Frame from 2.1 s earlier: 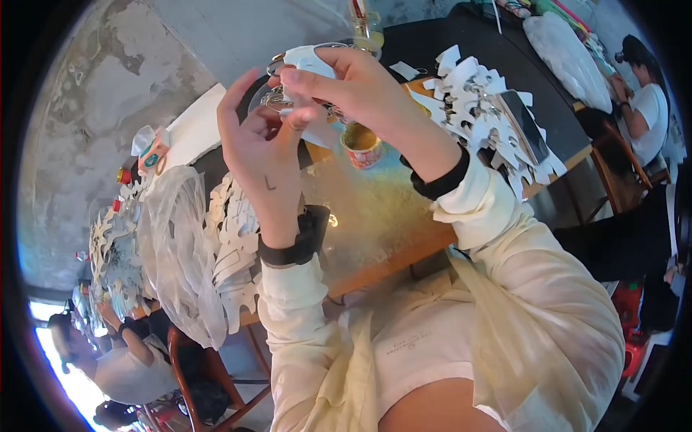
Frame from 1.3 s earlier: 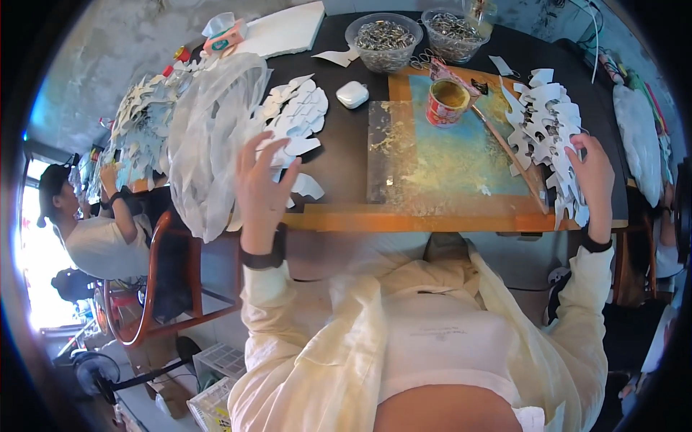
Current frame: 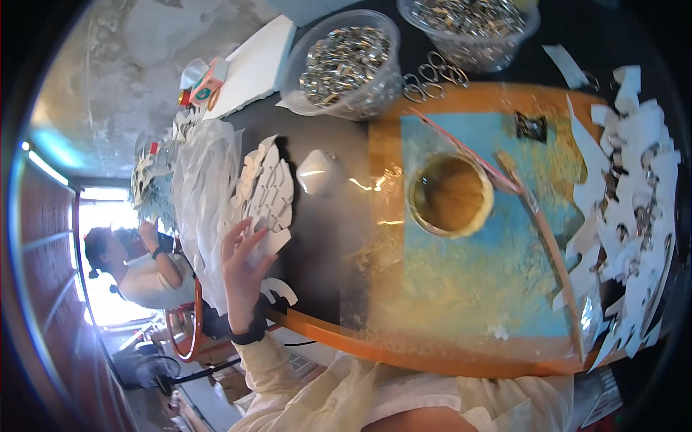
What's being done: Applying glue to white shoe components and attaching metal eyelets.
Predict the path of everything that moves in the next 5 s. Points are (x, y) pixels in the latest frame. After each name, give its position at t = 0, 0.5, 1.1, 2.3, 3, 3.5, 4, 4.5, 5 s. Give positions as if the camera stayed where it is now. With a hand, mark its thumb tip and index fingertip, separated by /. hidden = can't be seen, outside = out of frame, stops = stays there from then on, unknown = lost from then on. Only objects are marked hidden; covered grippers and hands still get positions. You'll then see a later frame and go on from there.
plain white notched shoe piece: (268, 244) (279, 242) (227, 228) (192, 250) outside (402, 405) (481, 321) stops
red glue cup with flap: (449, 195) (449, 195) (449, 195) (449, 195) (449, 195) (449, 195) (449, 195) (463, 196) (378, 208)
wooden-handled glue brush: (549, 248) (549, 248) (549, 248) (549, 248) (549, 248) (549, 248) (549, 248) (562, 227) (564, 229)
left hand: (269, 261)/(265, 231) (266, 259)/(263, 239) (206, 243)/(221, 231) (187, 263)/(199, 254) outside (358, 415)/(381, 386) (407, 304)/(390, 268) (476, 227)/(447, 164) (340, 188)/(378, 131)

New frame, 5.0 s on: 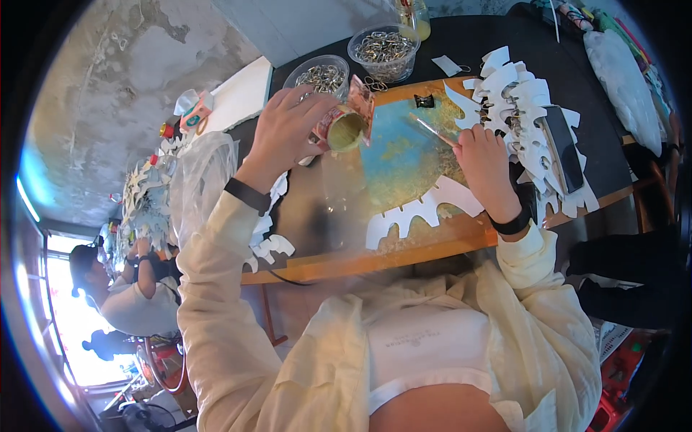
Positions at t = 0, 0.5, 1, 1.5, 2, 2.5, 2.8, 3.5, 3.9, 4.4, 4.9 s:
red glue cup with flap: (342, 130) (312, 107) (300, 108) (294, 107) (283, 132) (275, 149) (269, 166) (313, 135) (307, 101) (323, 91) (372, 113)
wooden-handled glue brush: (458, 148) (450, 123) (456, 107) (444, 116) (442, 117) (440, 119) (433, 123) (431, 123) (440, 116) (452, 113) (472, 157)
left hand: (317, 141)/(337, 100) (289, 121)/(297, 82) (267, 133)/(281, 85) (263, 124)/(281, 82) (260, 153)/(276, 111) (249, 177)/(269, 132) (240, 194)/(264, 141) (319, 164)/(295, 104) (305, 104)/(274, 89) (301, 91)/(291, 77) (364, 130)/(363, 95)
right hand: (458, 150)/(466, 143) (453, 133)/(462, 126) (459, 136)/(462, 113) (453, 144)/(448, 131) (452, 144)/(445, 130) (450, 145)/(443, 132) (447, 147)/(438, 135) (449, 149)/(438, 138) (456, 143)/(449, 131) (464, 140)/(453, 129) (476, 131)/(469, 114)

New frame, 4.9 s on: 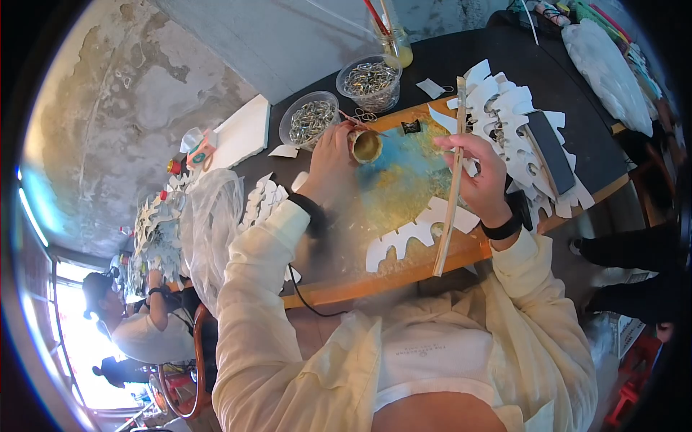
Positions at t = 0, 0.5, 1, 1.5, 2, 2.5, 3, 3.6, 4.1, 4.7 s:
plain white notched shoe piece: (418, 229) (418, 229) (418, 229) (418, 229) (418, 229) (418, 229) (417, 232) (409, 209) (398, 200) (396, 202)
red glue cup with flap: (363, 146) (366, 151) (370, 165) (371, 158) (364, 157) stops
wooden-handled glue brush: (455, 178) (481, 183) (438, 151) (449, 136) (454, 125) (446, 131) (434, 126) (448, 139) (431, 260) (424, 264)
left hand: (359, 162)/(354, 130) (362, 168)/(358, 130) (366, 181)/(364, 143) (368, 179)/(363, 139) (382, 175)/(363, 147) (355, 237)/(349, 239) (377, 250)/(371, 237) (362, 211)/(362, 209) (359, 212)/(360, 210) (359, 216)/(362, 214)
right hand: (457, 152)/(448, 138) (461, 167)/(463, 166) (394, 149)/(407, 157) (419, 127)/(428, 140) (454, 110)/(452, 126) (451, 120)/(452, 130) (443, 118)/(441, 128) (450, 130)/(447, 139) (424, 253)/(426, 247) (413, 254)/(419, 253)

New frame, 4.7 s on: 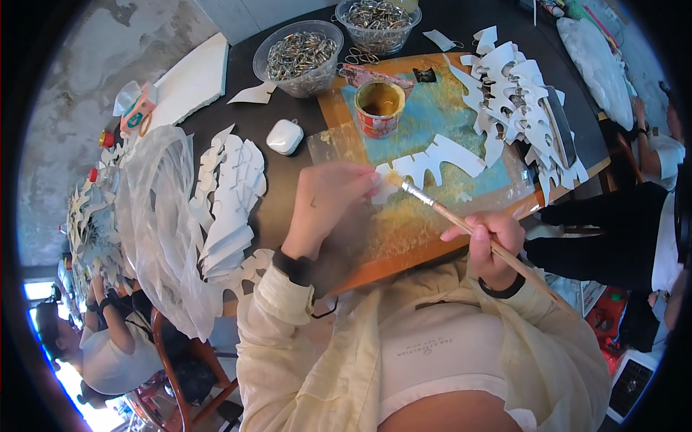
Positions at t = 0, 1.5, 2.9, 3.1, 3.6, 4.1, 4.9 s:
plain white notched shoe piece: (426, 160) (410, 174) (414, 172) stops
wooden-handled glue brush: (479, 237) (460, 228) (533, 62) (510, 47) (527, 104) (515, 115) (513, 67)
left hand: (373, 176)/(371, 174) (362, 209)/(358, 211) stops
right hand: (466, 225)/(469, 223) (436, 210)/(442, 221) (511, 52)/(510, 53) (474, 48)/(475, 47) (495, 93)/(493, 84) (485, 100)/(485, 90) (496, 62)/(498, 74)

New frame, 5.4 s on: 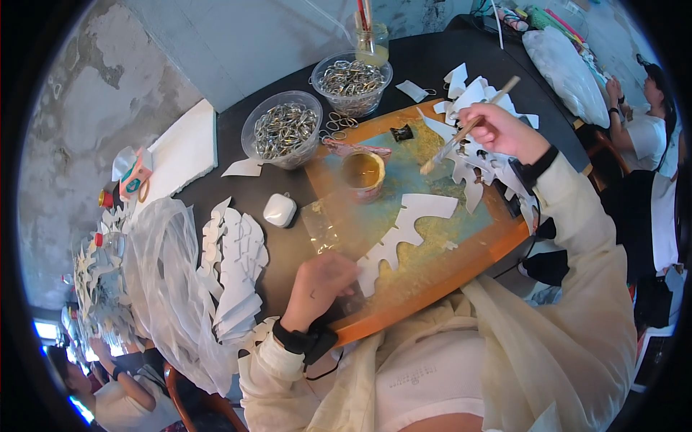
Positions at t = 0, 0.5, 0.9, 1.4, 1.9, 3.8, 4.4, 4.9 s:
wooden-handled glue brush: (471, 124) (485, 105) (540, 109) (473, 134) (416, 113) (465, 285) (463, 277) (460, 285)
right hand: (467, 114)/(469, 121) (468, 99)/(468, 114) (541, 84)/(530, 104) (421, 129)/(436, 147) (368, 132)/(385, 144) (430, 278)/(437, 276) (424, 263)/(432, 265) (447, 277)/(448, 273)

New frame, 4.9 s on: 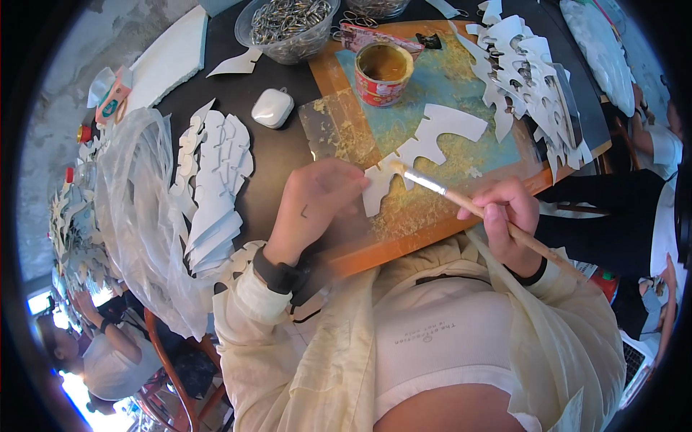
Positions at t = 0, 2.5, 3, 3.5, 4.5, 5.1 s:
wooden-handled glue brush: (492, 219) (517, 196) (505, 198) (491, 200) (495, 198) (495, 191)
right hand: (478, 207)/(478, 202) (465, 174)/(476, 180) (458, 175)/(466, 178) (446, 175)/(458, 183) (450, 178)/(456, 185) (479, 172)/(475, 179)

